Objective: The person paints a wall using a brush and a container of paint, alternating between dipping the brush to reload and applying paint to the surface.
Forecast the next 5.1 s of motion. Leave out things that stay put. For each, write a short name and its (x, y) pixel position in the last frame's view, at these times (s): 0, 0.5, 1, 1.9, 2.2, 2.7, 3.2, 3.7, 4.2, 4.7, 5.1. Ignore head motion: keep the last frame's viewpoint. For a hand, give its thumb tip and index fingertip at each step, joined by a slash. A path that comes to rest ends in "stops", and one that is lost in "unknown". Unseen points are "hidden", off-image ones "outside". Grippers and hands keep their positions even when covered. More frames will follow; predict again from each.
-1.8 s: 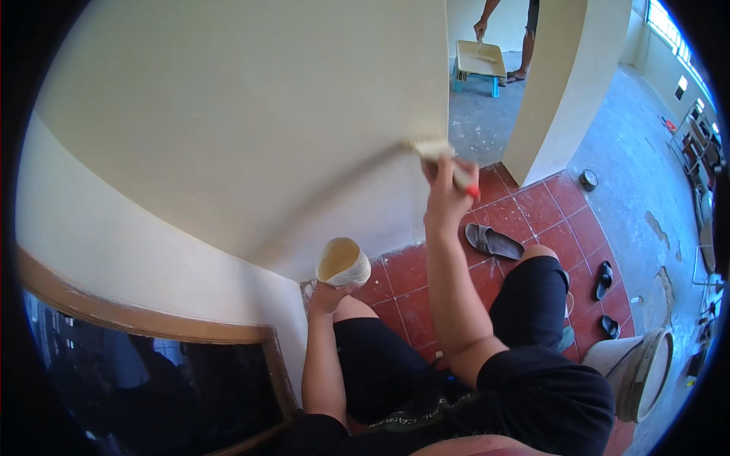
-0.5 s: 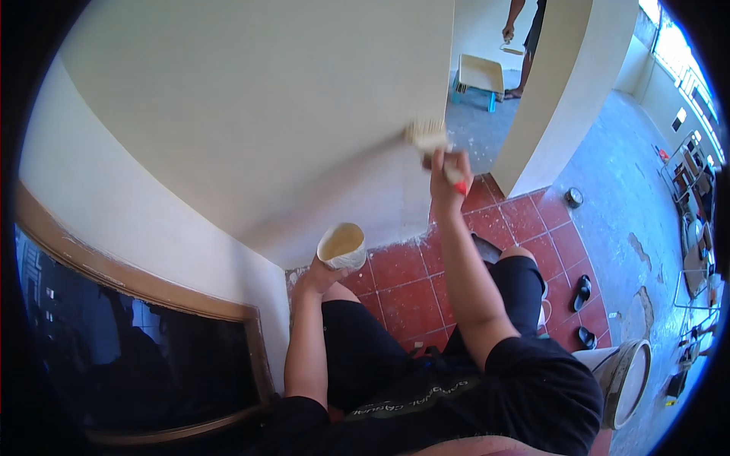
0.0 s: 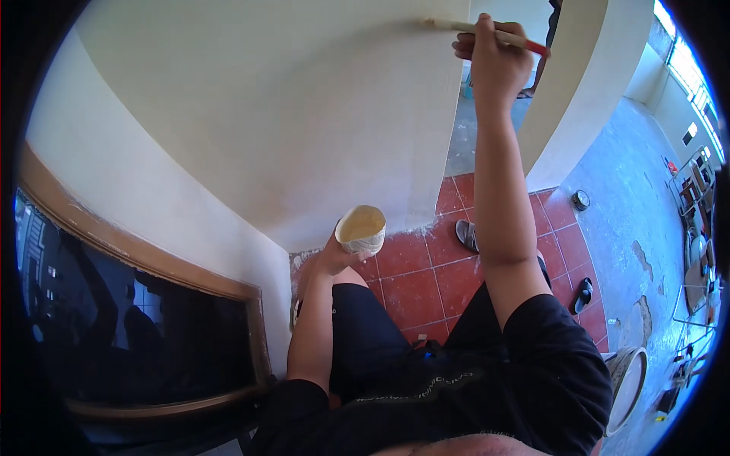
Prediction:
paintbrush with red-tipped handle: (484, 33) (437, 193) (440, 167) (424, 227) (426, 234) (423, 238) (422, 225) (434, 206) (436, 211) (436, 235) (446, 186)
cut plastic paint container: (362, 231) (362, 232) (359, 231) (359, 248) (361, 252) (361, 253) (360, 253) (356, 248) (353, 252) (363, 254) (368, 254)
left hand: (369, 257)/(362, 217) (372, 256)/(366, 218) (366, 256)/(363, 224) (364, 272)/(362, 246) (370, 274)/(364, 238) (371, 278)/(361, 230) (369, 277)/(358, 228) (365, 273)/(356, 226) (360, 274)/(350, 229) (372, 281)/(364, 231) (373, 282)/(365, 230)
right hand: (483, 17)/(481, 27) (436, 187)/(438, 193) (436, 165)/(442, 170) (423, 227)/(425, 228) (423, 234)/(426, 234) (420, 234)/(423, 234) (420, 221)/(423, 222) (434, 211)/(439, 209) (437, 212)/(440, 211) (437, 232)/(439, 231) (448, 186)/(454, 185)

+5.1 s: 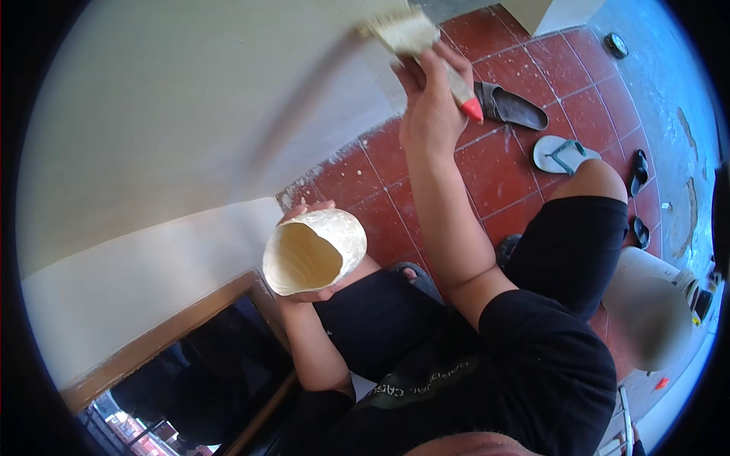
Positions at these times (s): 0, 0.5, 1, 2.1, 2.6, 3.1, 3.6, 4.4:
paintbrush with red-tipped handle: (424, 55) (416, 124) (408, 87) (425, 123) outside (373, 67) outside (381, 104)
cut plastic paint container: (315, 252) (322, 242) (322, 241) (333, 247) (305, 221) (284, 227) (291, 234) (295, 237)
left hand: (337, 302)/(299, 204) (350, 281)/(310, 198) (349, 276)/(308, 195) (356, 296)/(315, 202) (332, 253)/(301, 191) (308, 262)/(287, 210) (314, 273)/(298, 223) (319, 276)/(296, 216)
right hand: (428, 56)/(439, 49) (415, 126)/(418, 122) (412, 100)/(417, 91) (426, 125)/(428, 123) outside (369, 59)/(380, 64) outside (378, 99)/(385, 102)

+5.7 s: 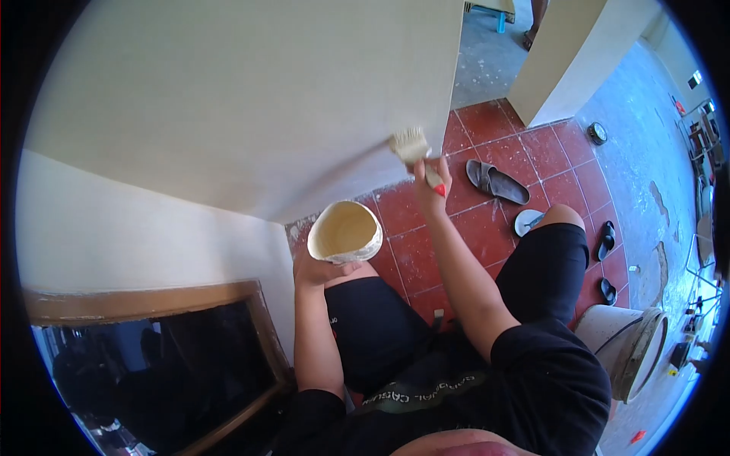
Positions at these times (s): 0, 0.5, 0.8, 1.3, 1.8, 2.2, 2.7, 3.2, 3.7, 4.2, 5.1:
paintbrush with red-tipped handle: (419, 158) (455, 106) (435, 177) (445, 134) (441, 173) (431, 149) (412, 161) (419, 181) (416, 182) (401, 169) (410, 188)
cut plastic paint container: (344, 233) (353, 232) (361, 230) (371, 239) (382, 243) (384, 251) (378, 293) (304, 241) (352, 206) (343, 218) (360, 259)
left hand: (356, 267)/(347, 217) (365, 264)/(354, 215) (370, 267)/(362, 218) (383, 274)/(370, 212) (395, 278)/(386, 213) (394, 283)/(387, 218) (366, 289)/(360, 259) (284, 227)/(275, 182) (376, 229)/(341, 187) (356, 240)/(347, 215) (369, 289)/(366, 258)
right hand: (419, 160)/(423, 164) (461, 107)/(466, 111) (436, 173)/(439, 176) (444, 143)/(452, 141) (440, 172)/(442, 174) (437, 154)/(442, 153) (409, 161)/(413, 160) (421, 188)/(426, 182) (418, 187)/(421, 183) (397, 171)/(403, 171) (410, 188)/(410, 189)

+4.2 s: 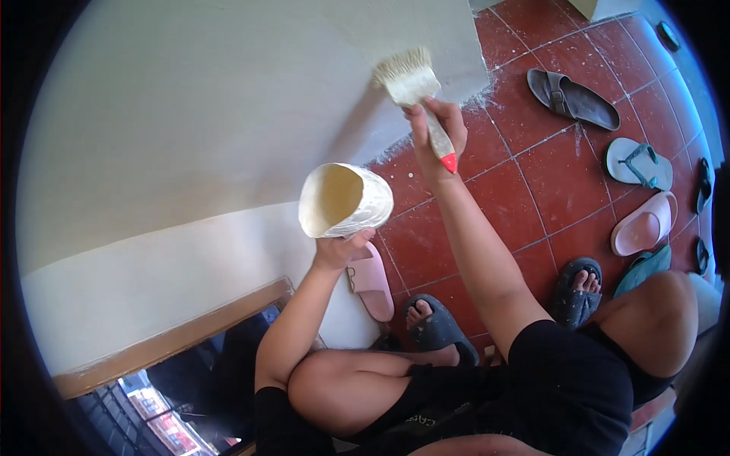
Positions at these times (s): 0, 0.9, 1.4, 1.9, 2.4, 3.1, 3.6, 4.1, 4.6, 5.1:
paintbrush with red-tipped handle: (419, 101) (447, 127) (447, 97) (518, 34) (470, 110) (458, 135) (447, 102) (453, 116) outside (454, 108)
cut plastic paint container: (344, 201) (379, 257) (383, 282) (403, 281) (425, 276) (432, 274) (426, 269) (425, 281) (419, 276) (427, 281)
left hand: (368, 230)/(351, 193) (397, 298)/(388, 253) (401, 321)/(392, 270) (418, 317)/(403, 255) (434, 313)/(430, 251) (439, 314)/(439, 243) (432, 309)/(431, 236) (431, 319)/(429, 247) (425, 318)/(423, 242) (431, 320)/(431, 247)
right hand: (414, 107)/(423, 104) (446, 127)/(447, 127) (452, 101)/(457, 95) (492, 18)/(503, 15) (466, 115)/(471, 114) (451, 134)/(457, 130) (451, 106)/(455, 98) (450, 115)/(456, 111) outside (453, 112)/(458, 111)

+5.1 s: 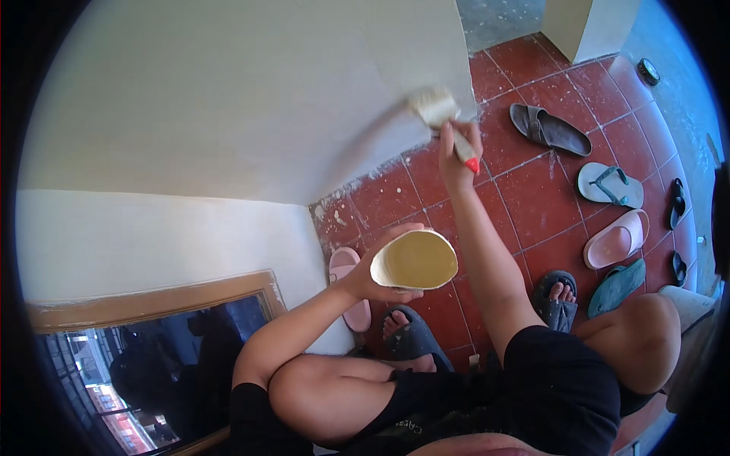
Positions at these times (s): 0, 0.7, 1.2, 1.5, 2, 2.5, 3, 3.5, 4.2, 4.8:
paintbrush with red-tipped handle: (445, 123) (447, 158) (440, 132) (446, 152) (435, 143) (435, 143) (432, 125) (444, 157) (442, 151) (434, 121)
right hand: (443, 126)/(448, 126) (443, 158)/(446, 158) (443, 134)/(445, 132) (443, 151)/(445, 151) (433, 139)/(438, 140) (433, 148)/(436, 145) (427, 119)/(429, 118) (439, 157)/(440, 154) (437, 150)/(438, 145) (430, 116)/(430, 111)

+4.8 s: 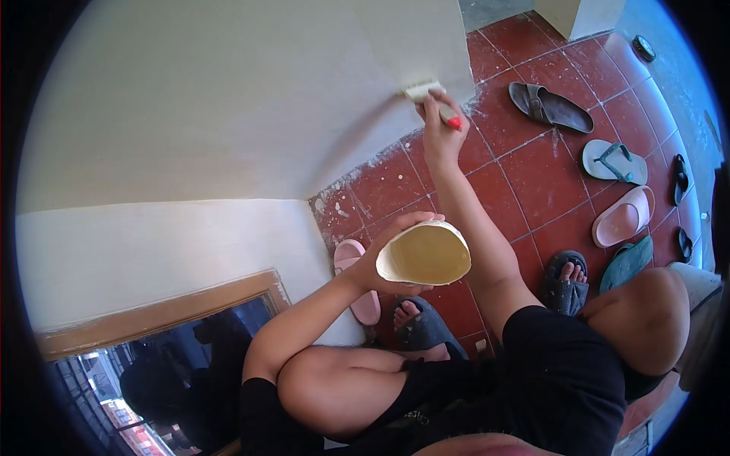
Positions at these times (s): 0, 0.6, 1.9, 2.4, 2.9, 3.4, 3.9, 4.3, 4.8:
paintbrush with red-tipped handle: (435, 103) (442, 119) (467, 136) (439, 133) (436, 138) (434, 130) (430, 73) (450, 144) (440, 122)
cut plastic paint container: (423, 253) (413, 246) (420, 253) (413, 258) (417, 257) (416, 255) (413, 246) (414, 256) (412, 266)
left hand: (428, 290)/(433, 217) (423, 285)/(424, 210) (424, 296)/(425, 218) (420, 296)/(420, 221) (423, 294)/(422, 221) (422, 296)/(424, 219) (420, 286)/(423, 212) (421, 295)/(426, 223) (419, 300)/(423, 231)
right hand: (430, 98)/(429, 92) (441, 125)/(441, 122) (466, 135)/(473, 132) (434, 136)/(440, 132) (433, 136)/(436, 137) (431, 131)/(433, 128) (428, 82)/(431, 82) (446, 154)/(447, 153) (434, 127)/(436, 124)

